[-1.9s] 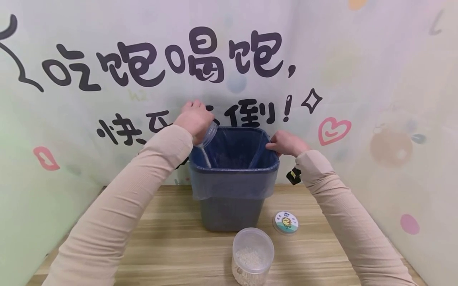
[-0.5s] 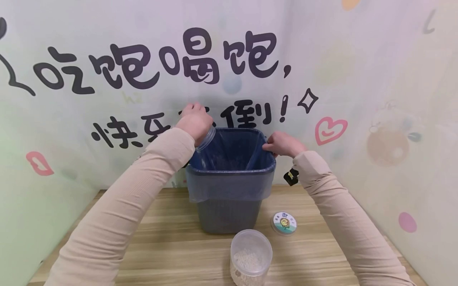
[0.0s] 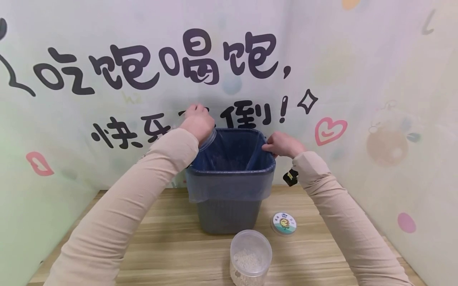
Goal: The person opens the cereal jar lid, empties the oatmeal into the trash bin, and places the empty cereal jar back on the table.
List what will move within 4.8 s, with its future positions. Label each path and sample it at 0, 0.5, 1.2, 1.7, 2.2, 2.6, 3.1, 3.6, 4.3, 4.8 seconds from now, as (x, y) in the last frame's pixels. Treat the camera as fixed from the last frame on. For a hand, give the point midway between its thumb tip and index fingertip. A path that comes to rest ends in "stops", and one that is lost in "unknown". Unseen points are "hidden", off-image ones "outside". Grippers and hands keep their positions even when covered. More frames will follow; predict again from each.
small clear plastic jar: (204, 136) (200, 130) (224, 131) (219, 138) (220, 139) (213, 137) (200, 129) (159, 141) (166, 200) (170, 207)
left hand: (203, 134) (213, 127) (223, 127) (226, 134) (222, 134) (214, 138) (202, 128) (164, 140) (166, 197) (168, 204)

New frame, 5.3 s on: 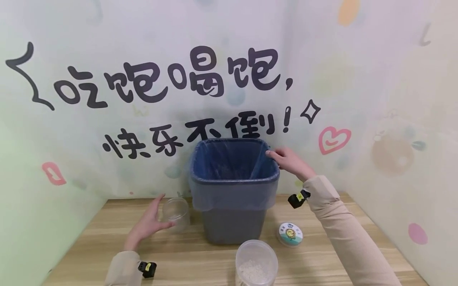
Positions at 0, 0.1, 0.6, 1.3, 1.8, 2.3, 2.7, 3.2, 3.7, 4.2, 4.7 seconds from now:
large clear oatmeal jar: (255, 272) (255, 272) (255, 272) (255, 277) (256, 273) (240, 257) (227, 253) (221, 251) (214, 265) (213, 258) (218, 254)
round translucent jar lid: (257, 261) (257, 261) (257, 261) (256, 261) (258, 258) (246, 245) (239, 241) (239, 243) (235, 261) (232, 252) (238, 250)
left hand: (170, 208) (172, 209) (197, 239) (246, 265) (252, 264) (239, 250) (231, 244) (228, 244) (224, 259) (221, 255) (226, 253)
right hand: (267, 156) (269, 152) (283, 180) (277, 209) (275, 213) (265, 226) (241, 234) (232, 239) (229, 264) (231, 245) (229, 241)

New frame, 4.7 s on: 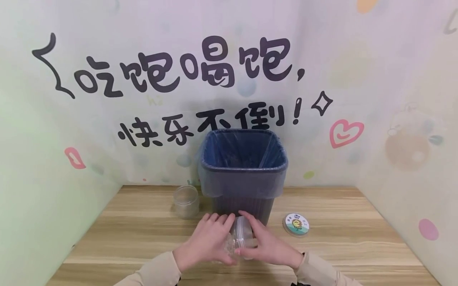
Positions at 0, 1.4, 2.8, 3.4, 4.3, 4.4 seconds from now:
large clear oatmeal jar: (225, 240) (207, 246) (192, 237) (185, 236) (174, 223) (172, 217)
round translucent jar lid: (245, 237) (275, 245) (280, 245) stops
left hand: (234, 239) (213, 241) (195, 230) (187, 228) (174, 215) (173, 211)
right hand: (237, 229) (267, 250) (292, 165) (280, 144) (277, 151) (277, 152)

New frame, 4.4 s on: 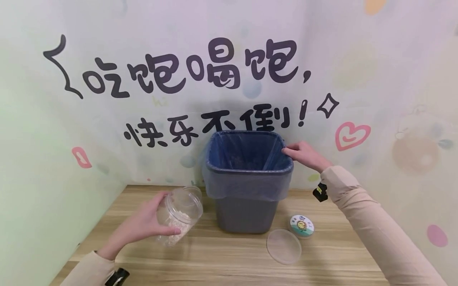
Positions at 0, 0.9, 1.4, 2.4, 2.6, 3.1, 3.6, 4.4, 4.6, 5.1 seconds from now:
large clear oatmeal jar: (177, 218) (188, 153) (199, 136) (203, 133) (202, 132) (200, 131) (200, 131) (211, 133) stops
left hand: (177, 211) (185, 150) (198, 134) (208, 132) (207, 132) (207, 131) (204, 132) (215, 135) (215, 134) (211, 133)

